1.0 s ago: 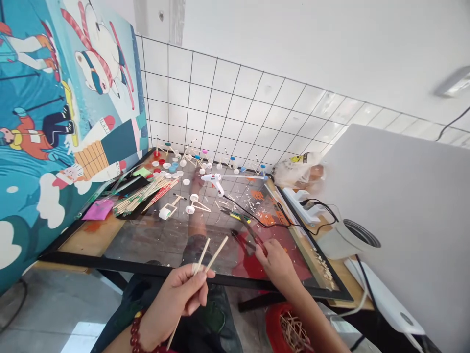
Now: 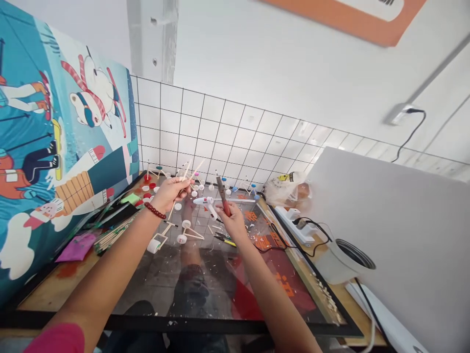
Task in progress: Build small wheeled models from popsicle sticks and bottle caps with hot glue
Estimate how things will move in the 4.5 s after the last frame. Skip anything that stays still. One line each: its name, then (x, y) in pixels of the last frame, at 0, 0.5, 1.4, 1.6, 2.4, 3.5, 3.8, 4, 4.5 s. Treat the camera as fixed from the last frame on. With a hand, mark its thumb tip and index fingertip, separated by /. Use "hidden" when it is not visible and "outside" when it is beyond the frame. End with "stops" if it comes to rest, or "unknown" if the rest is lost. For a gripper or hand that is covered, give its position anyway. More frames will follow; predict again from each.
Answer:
red-handled pliers: (223, 197) (216, 237) (215, 257) stops
white hot glue gun: (206, 203) (206, 203) (206, 203) (206, 204) (222, 200) stops
thin wooden stick: (178, 191) (169, 175) (169, 172) (170, 172) (171, 192) (201, 192) (215, 201) (203, 197) (203, 196)
thin wooden stick: (192, 177) (178, 165) (181, 161) (182, 160) (188, 167) (211, 209) (213, 211) (204, 198) (205, 198)
left hand: (194, 183)/(194, 185) (180, 171)/(181, 174) (181, 169)/(180, 176) (182, 170)/(180, 177) (190, 173)/(189, 179) (204, 192)/(207, 191) (217, 203)/(218, 202) (207, 196)/(209, 193) (207, 196)/(209, 192)
right hand: (216, 210)/(215, 208) (216, 253)/(223, 248) (217, 237)/(220, 228) (206, 215)/(213, 208) (223, 210)/(227, 207) (207, 218)/(205, 222) (207, 218)/(207, 222) (201, 228)/(205, 222) (198, 231)/(205, 220)

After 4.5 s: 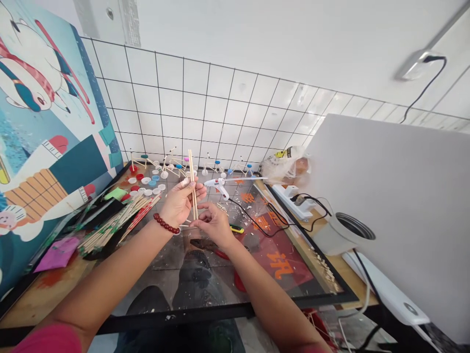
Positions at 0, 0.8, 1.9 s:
thin wooden stick: (192, 184) (220, 200) (228, 219)
thin wooden stick: (194, 186) (222, 201) (233, 221)
left hand: (196, 184)/(197, 179) (223, 208)/(222, 208) (235, 233)/(239, 233)
right hand: (188, 223)/(197, 210) (230, 192)/(225, 193) (234, 205)/(233, 216)

